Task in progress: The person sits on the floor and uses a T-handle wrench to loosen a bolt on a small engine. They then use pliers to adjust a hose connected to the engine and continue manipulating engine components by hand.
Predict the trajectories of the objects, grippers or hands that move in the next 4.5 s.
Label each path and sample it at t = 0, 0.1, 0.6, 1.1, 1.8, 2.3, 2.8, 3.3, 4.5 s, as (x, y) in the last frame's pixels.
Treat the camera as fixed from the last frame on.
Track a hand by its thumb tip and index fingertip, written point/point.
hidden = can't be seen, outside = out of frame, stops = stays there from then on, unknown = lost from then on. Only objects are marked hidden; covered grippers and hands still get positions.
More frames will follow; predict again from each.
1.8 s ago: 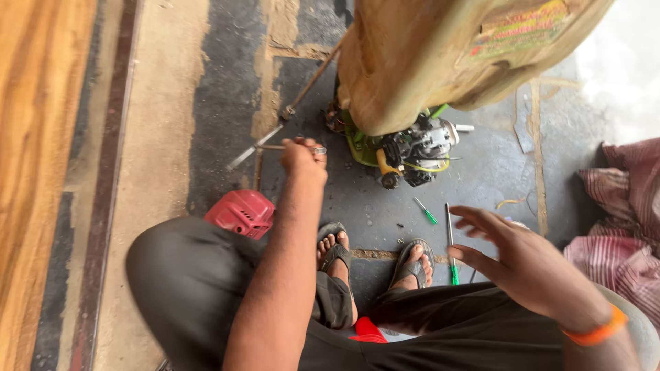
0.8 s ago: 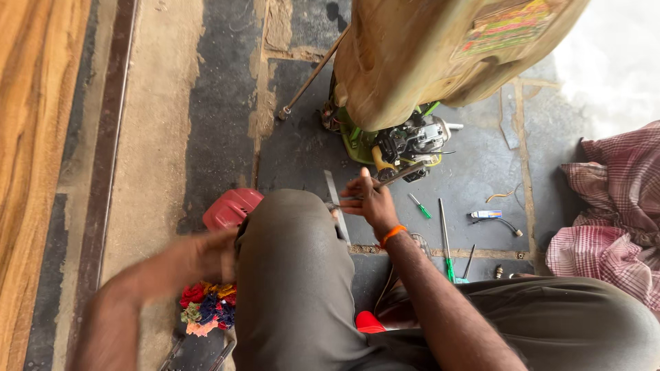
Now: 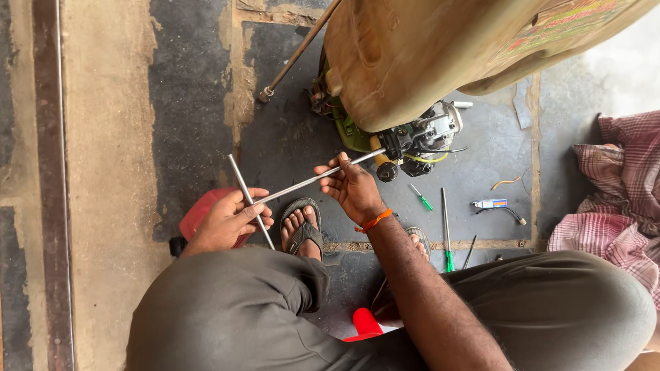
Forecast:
steel T-handle wrench: (316, 178) (318, 177) (318, 175) (319, 171) (318, 170) (320, 166) stops
left hand: (258, 205)/(265, 194) (260, 203)/(266, 191) (254, 195)/(260, 187) (260, 190)/(266, 192) (261, 201)/(268, 187) (259, 198)/(268, 184) (262, 194)/(265, 177) (254, 192)/(261, 181) (265, 195)/(263, 179)
right hand: (347, 155)/(333, 165) (349, 153)/(335, 163) (345, 150)/(332, 159) (345, 149)/(335, 156) (334, 158)/(323, 156) (332, 156)/(322, 155) (337, 152)/(327, 153) (342, 153)/(334, 154) (349, 151)/(335, 154)

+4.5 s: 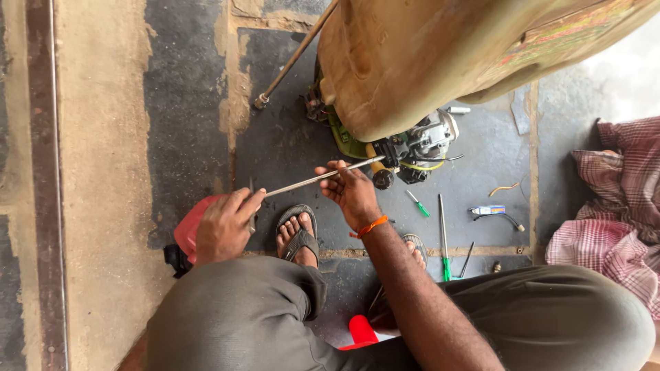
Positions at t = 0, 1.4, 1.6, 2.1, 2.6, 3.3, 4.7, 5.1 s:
left hand: (258, 209)/(257, 193) (261, 211)/(260, 209) (258, 208)/(249, 207) (248, 212)/(247, 199) (252, 210)/(253, 195) (271, 147)/(269, 129) (277, 192)/(276, 187) (294, 191)/(277, 184)
right hand: (343, 163)/(330, 166) (352, 168)/(339, 168) (354, 166)/(341, 166) (339, 163)/(330, 170) (340, 156)/(334, 165) (324, 162)/(317, 158) (313, 163)/(310, 171) (320, 168)/(309, 163)

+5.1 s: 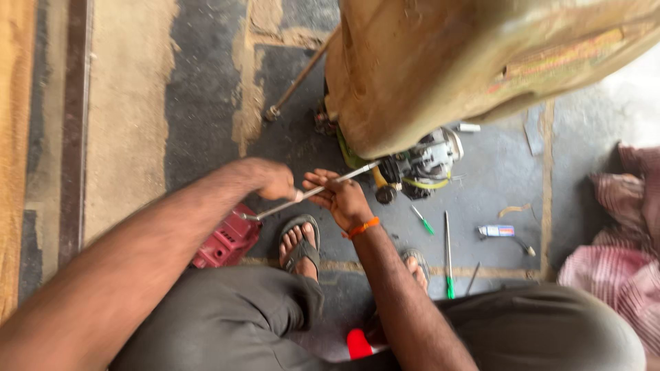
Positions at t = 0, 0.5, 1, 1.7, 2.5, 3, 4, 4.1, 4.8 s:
left hand: (300, 199)/(286, 192) (251, 212)/(277, 223) (236, 204)/(242, 192) (259, 211)/(278, 223) (236, 202)/(247, 201) (254, 214)/(255, 203) (241, 201)/(257, 195) (253, 208)/(258, 198) (264, 210)/(275, 198)
right hand: (327, 178)/(317, 173) (330, 174)/(320, 166) (328, 169)/(318, 169) (332, 172)/(322, 170) (339, 169)/(329, 166) (343, 168)/(333, 165) (336, 166)/(324, 168) stops

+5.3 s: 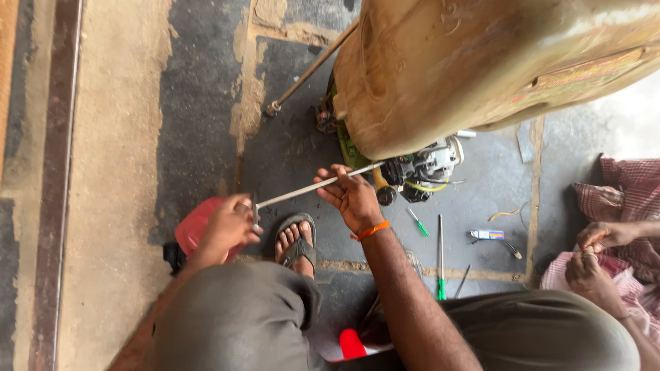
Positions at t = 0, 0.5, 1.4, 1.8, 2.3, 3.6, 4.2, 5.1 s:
left hand: (248, 195)/(251, 200) (272, 174)/(255, 183) (260, 186)/(262, 200) (254, 199)/(249, 222) (279, 235)/(275, 232) (259, 186)/(259, 208) (256, 187)/(257, 198) (246, 195)/(254, 198)
right hand: (344, 172)/(334, 168) (344, 170)/(333, 168) (345, 171)/(334, 172) (350, 170)/(349, 170) (360, 166)/(351, 175) (357, 167)/(353, 177) (361, 165)/(354, 176) (359, 165)/(350, 171)

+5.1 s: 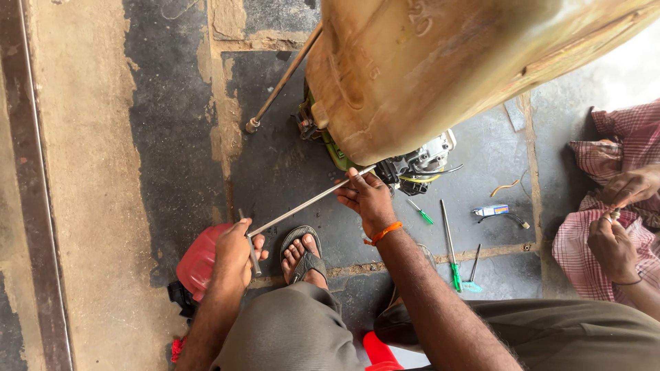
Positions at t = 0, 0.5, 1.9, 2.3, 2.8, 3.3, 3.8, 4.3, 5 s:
steel T-handle wrench: (311, 200) (310, 193) (310, 197) (311, 196) (313, 202) (312, 195) (296, 195) (305, 203) (310, 202)
left hand: (244, 220)/(254, 220) (242, 216)/(258, 216) (241, 214)/(251, 210) (248, 216)/(258, 219) (245, 217)/(253, 223) (243, 209)/(242, 212) (220, 203)/(225, 217) (242, 229)/(250, 243) (243, 202)/(252, 227)

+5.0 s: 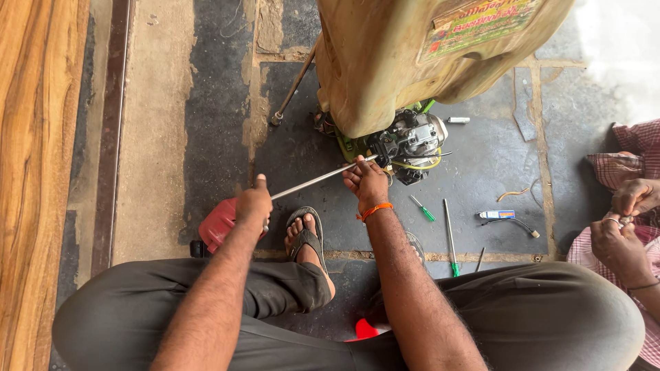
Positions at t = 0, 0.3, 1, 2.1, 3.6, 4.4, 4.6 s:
left hand: (261, 171)/(267, 196) (259, 173)/(258, 189) (260, 176)/(262, 192) (258, 178)/(256, 187) (263, 178)/(265, 200) (262, 180)/(255, 191) (252, 177)/(251, 187)
right hand: (361, 156)/(356, 160) (363, 156)/(355, 160) (364, 150)/(351, 153) (366, 151)/(353, 154) (359, 148)/(351, 155) (358, 148)/(345, 152) (349, 148)/(335, 154)

